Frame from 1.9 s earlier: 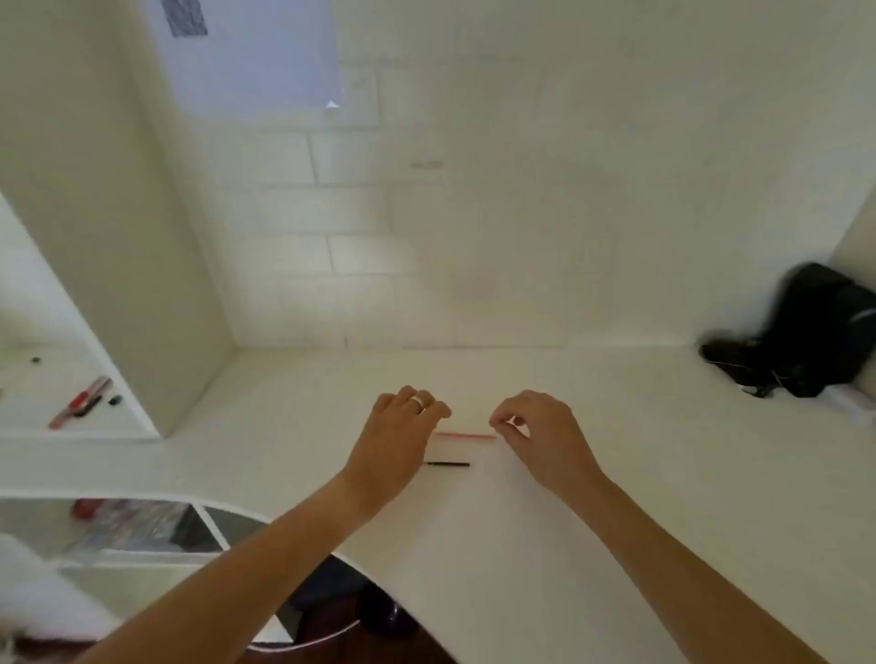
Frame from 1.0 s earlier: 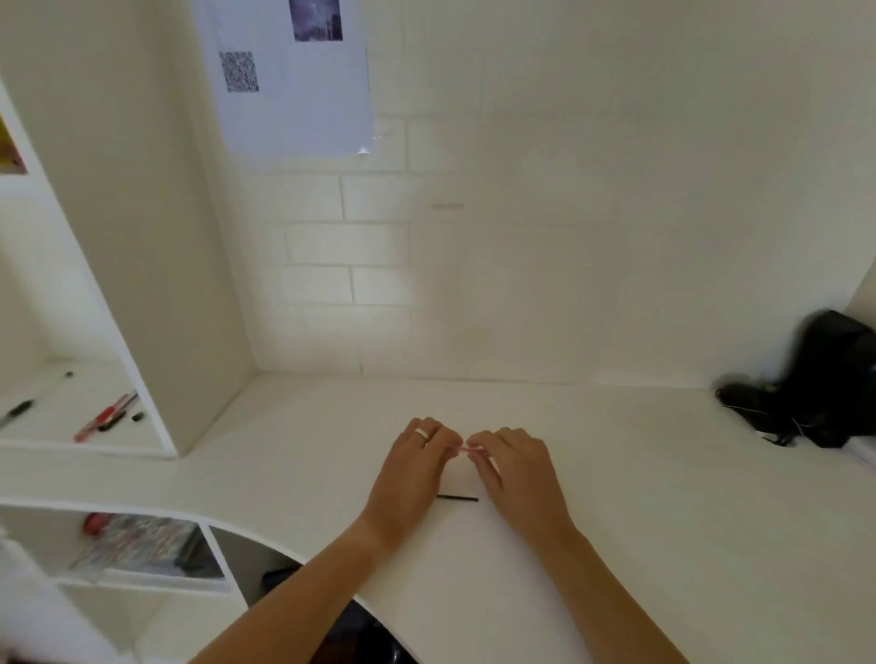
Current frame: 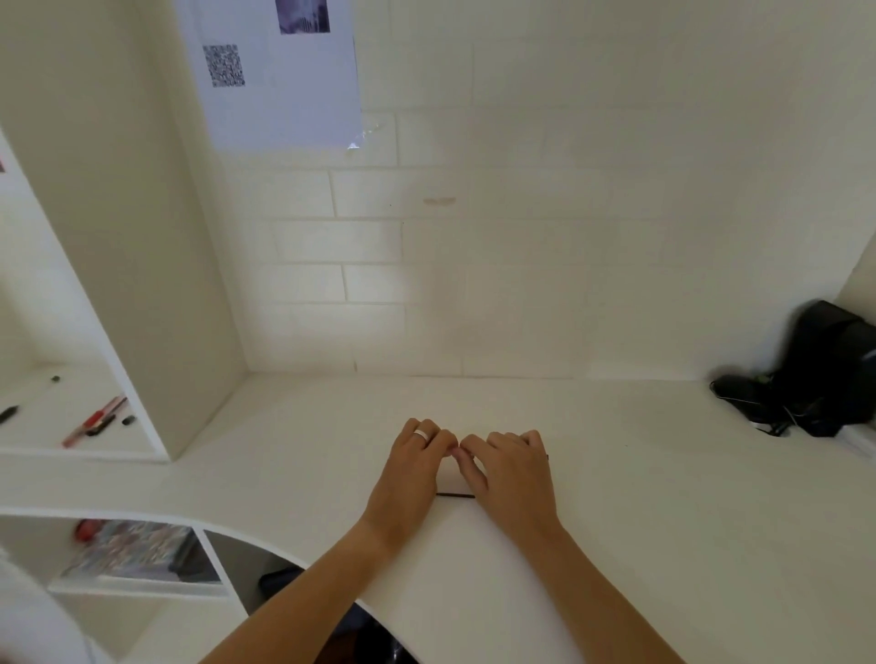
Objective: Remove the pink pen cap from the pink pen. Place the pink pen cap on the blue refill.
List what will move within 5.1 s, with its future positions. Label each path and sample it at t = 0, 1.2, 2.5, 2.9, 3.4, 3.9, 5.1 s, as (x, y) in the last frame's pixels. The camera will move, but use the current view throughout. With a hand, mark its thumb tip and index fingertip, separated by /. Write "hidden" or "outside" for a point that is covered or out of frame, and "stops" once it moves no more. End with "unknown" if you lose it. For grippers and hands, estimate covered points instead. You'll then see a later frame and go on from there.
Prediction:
clear pen barrel: (457, 448) (475, 434) (467, 440) stops
left hand: (438, 455)/(452, 449) (404, 419)/(414, 418) (447, 454)/(457, 436) (435, 454)/(459, 442) (436, 451)/(453, 442) (436, 453)/(454, 445) (421, 464)/(452, 448)
right hand: (462, 442)/(472, 456) (493, 440)/(483, 438) (500, 431)/(495, 458) (494, 431)/(492, 457) (495, 434)/(488, 445) (493, 438)/(488, 438) (496, 432)/(495, 450)

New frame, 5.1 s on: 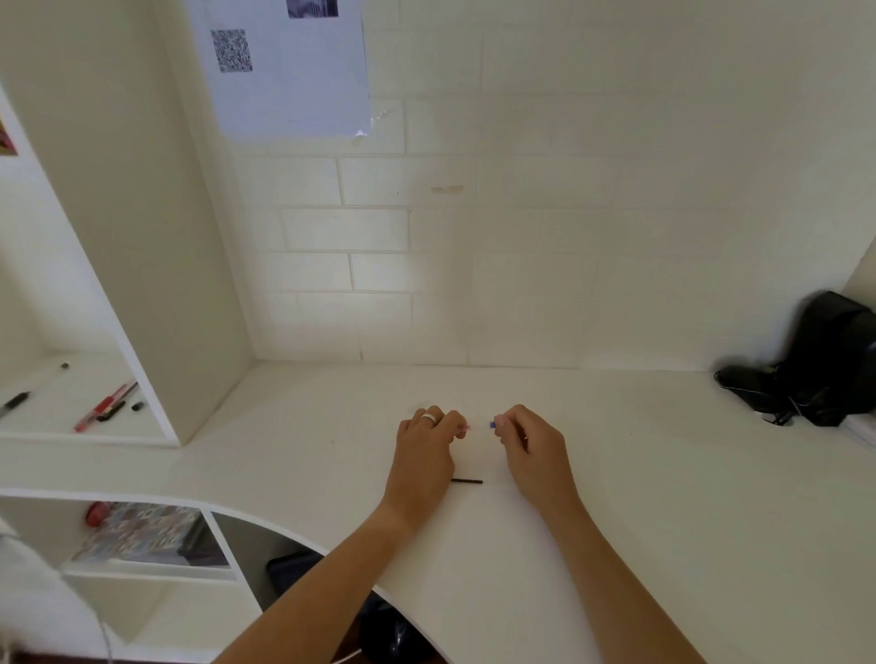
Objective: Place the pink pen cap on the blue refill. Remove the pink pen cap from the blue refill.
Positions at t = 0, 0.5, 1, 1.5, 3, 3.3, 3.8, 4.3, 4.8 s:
clear pen barrel: (472, 427) (463, 428) (460, 427) (466, 428) (439, 416) (439, 418) (434, 417) (445, 422) (455, 428)
red pen refill: (468, 427) (458, 428) (457, 426) (463, 427) (504, 426) (499, 427) (484, 446) stops
dark pen refill: (467, 481) (467, 481) (467, 481) (467, 481) (467, 481) (467, 481) (451, 480) (494, 434) (493, 438)
small blue pen end cap: (493, 424) (516, 421) (503, 413) stops
left hand: (428, 451)/(459, 435) (428, 445)/(454, 432) (432, 438)/(452, 431) (439, 436)/(458, 429) (404, 461)/(429, 421) (404, 464)/(430, 424) (399, 462)/(425, 425) (412, 445)/(438, 423) (420, 444)/(447, 425)
right hand: (503, 420)/(502, 437) (522, 425)/(521, 426) (508, 413)/(508, 413) (514, 419)/(507, 407) (545, 435)/(536, 438) (538, 432)/(531, 435) (466, 472)/(465, 470) (518, 438)/(513, 444) (514, 438)/(511, 445)

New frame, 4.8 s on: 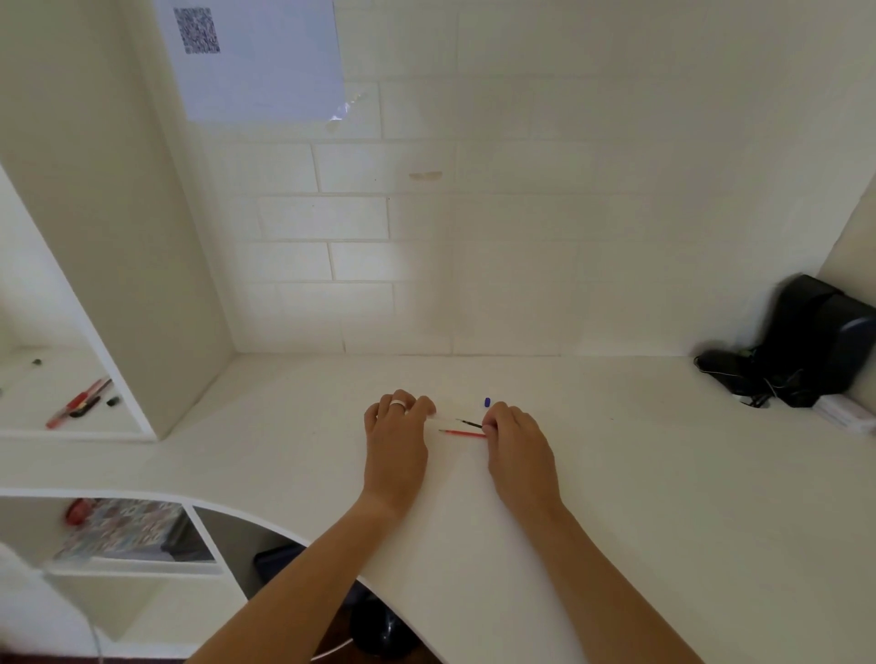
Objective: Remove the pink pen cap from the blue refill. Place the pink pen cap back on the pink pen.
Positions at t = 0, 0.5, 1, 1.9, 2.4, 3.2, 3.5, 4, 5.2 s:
clear pen barrel: (437, 416) (448, 419) (454, 418) (460, 423) (460, 422) (443, 412) (444, 413) (453, 418) (457, 418)
small blue pen end cap: (487, 403) (487, 403) (487, 403) (487, 403) (487, 403) (485, 405) (484, 406) (476, 416) (476, 417)
left hand: (401, 433)/(428, 413) (429, 426)/(446, 414) (432, 427)/(449, 416) (437, 431)/(451, 418) (439, 428)/(451, 417) (417, 429)/(440, 412) (417, 428)/(440, 412) (424, 433)/(448, 418) (434, 424)/(450, 412)
right hand: (495, 424)/(492, 431) (492, 434)/(475, 422) (492, 423)/(501, 406) (492, 419)/(487, 425) (495, 418)/(488, 415) (492, 400)/(483, 399) (486, 411)/(482, 405) (481, 423)/(474, 414) (488, 406)/(487, 436)

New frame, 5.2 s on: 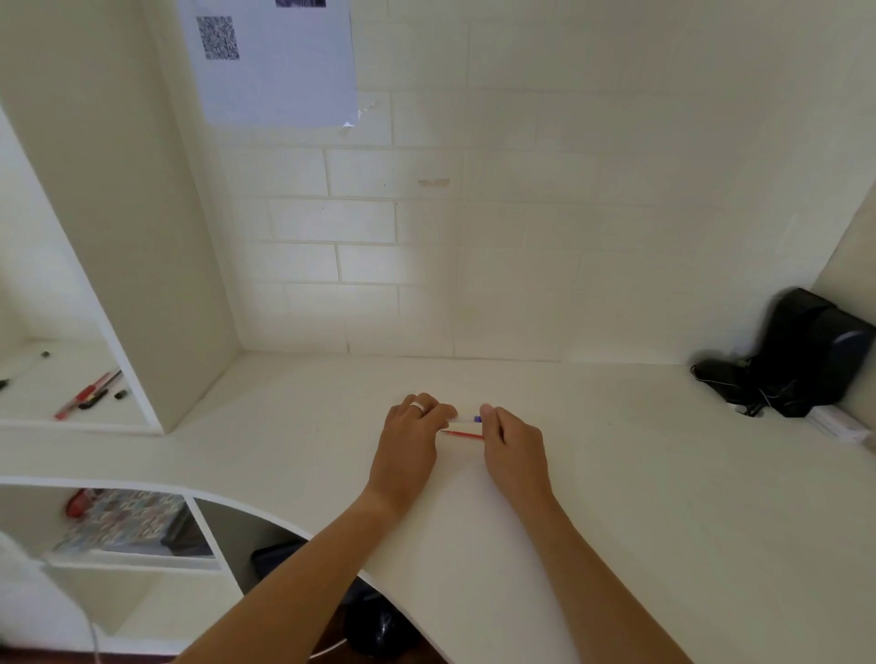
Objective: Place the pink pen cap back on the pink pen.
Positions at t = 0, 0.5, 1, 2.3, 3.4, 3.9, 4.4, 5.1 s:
translucent pen cap: hidden hidden hidden hidden (406, 408) (410, 408) (420, 413) (434, 418)
left hand: (436, 425)/(452, 413) (439, 428)/(449, 418) (430, 425)/(441, 421) (438, 423)/(441, 395) (395, 423)/(417, 395) (410, 416)/(421, 396) (417, 419)/(422, 406) (417, 422)/(436, 415)
right hand: (490, 409)/(488, 437) (489, 414)/(484, 433) (496, 415)/(491, 434) (470, 423)/(462, 421) (498, 426)/(485, 414) (495, 423)/(481, 414) (495, 422)/(482, 418) (510, 425)/(500, 416)

